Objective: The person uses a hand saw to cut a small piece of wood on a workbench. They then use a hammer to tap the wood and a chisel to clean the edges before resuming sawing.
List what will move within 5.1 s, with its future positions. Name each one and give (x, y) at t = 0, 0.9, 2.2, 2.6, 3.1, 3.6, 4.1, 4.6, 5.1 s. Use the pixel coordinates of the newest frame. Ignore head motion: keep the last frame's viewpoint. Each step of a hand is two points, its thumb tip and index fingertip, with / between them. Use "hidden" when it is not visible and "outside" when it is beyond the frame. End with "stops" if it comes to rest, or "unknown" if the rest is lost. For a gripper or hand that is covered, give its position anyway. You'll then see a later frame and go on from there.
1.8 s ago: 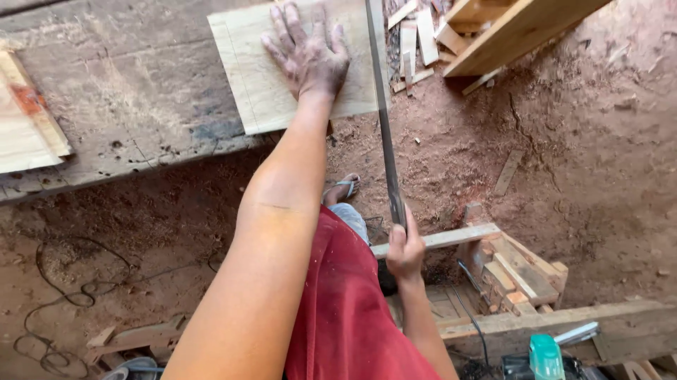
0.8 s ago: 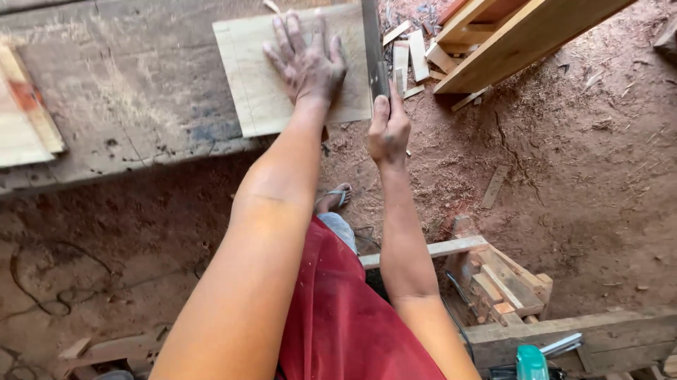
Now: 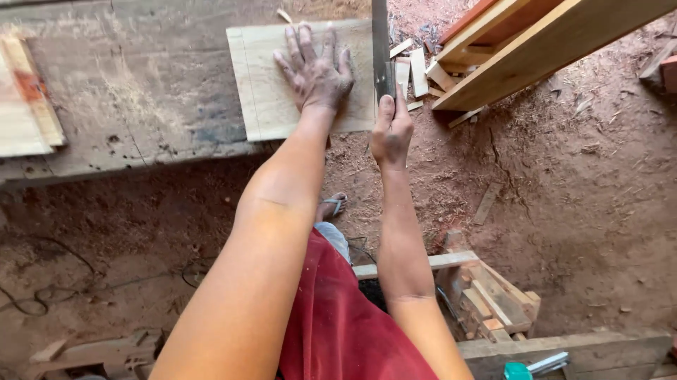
hand saw: (381, 55) (382, 119) (384, 25) (380, 128) (384, 5) (380, 46) (382, 137) (384, 59) (383, 62)
right hand: (387, 103)/(397, 87) (387, 198)/(392, 177) (389, 85)/(398, 70) (386, 224)/(395, 201) (390, 61)/(397, 48) (386, 138)/(392, 118) (388, 233)/(396, 211) (387, 146)/(395, 126) (383, 150)/(390, 128)

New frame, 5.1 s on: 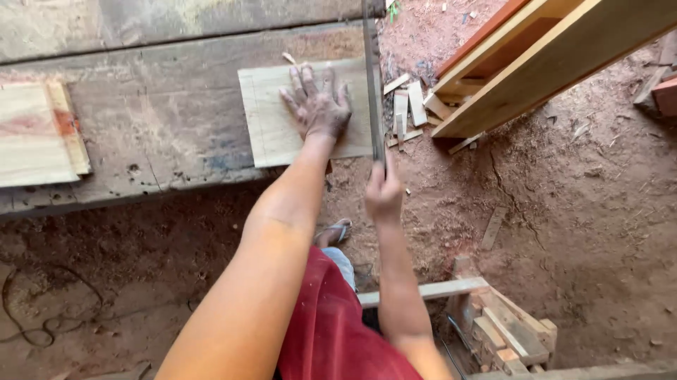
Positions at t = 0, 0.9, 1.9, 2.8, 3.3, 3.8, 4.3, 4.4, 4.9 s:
hand saw: (373, 93) (372, 83) (378, 185) (371, 94) (377, 148) (376, 131) (381, 129) (382, 125) (379, 136)
left hand: (340, 86)/(327, 61) (338, 89)/(328, 67) (339, 88)/(326, 61) (339, 89)/(328, 64) (345, 91)/(332, 68) (347, 90)/(336, 64) (329, 172)/(331, 128) (329, 170)/(330, 124) (352, 159)/(349, 99)
right hand: (377, 171)/(383, 151) (377, 158)/(385, 142) (387, 271)/(394, 249) (381, 182)/(386, 162) (385, 242)/(394, 221) (375, 219)/(385, 200) (390, 217)/(393, 197) (392, 215)/(393, 195) (392, 213)/(399, 192)

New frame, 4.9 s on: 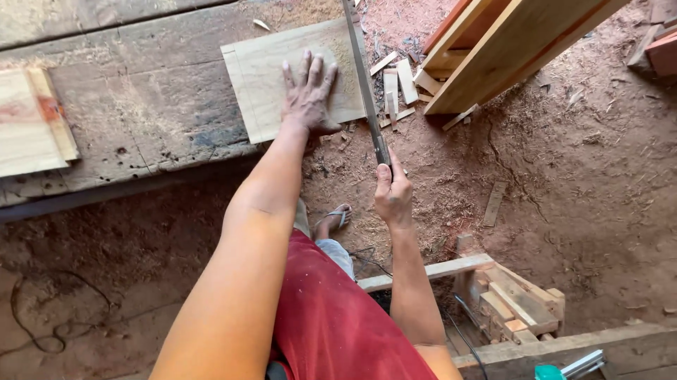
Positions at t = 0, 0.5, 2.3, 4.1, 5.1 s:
hand saw: (365, 90) (368, 97) (383, 161) (377, 134) (370, 99)
thin pale wooden board: (298, 79) (301, 81) (307, 100) (305, 100) (300, 82)
left hand: (342, 124)/(335, 61) (341, 125)/(337, 63) (344, 131)/(331, 76) (348, 127)/(334, 77) (346, 128)/(336, 56)
right hand: (383, 167)/(390, 149) (392, 193)/(394, 174) (400, 253)/(404, 233) (390, 204)/(394, 183) (385, 172)/(391, 151)

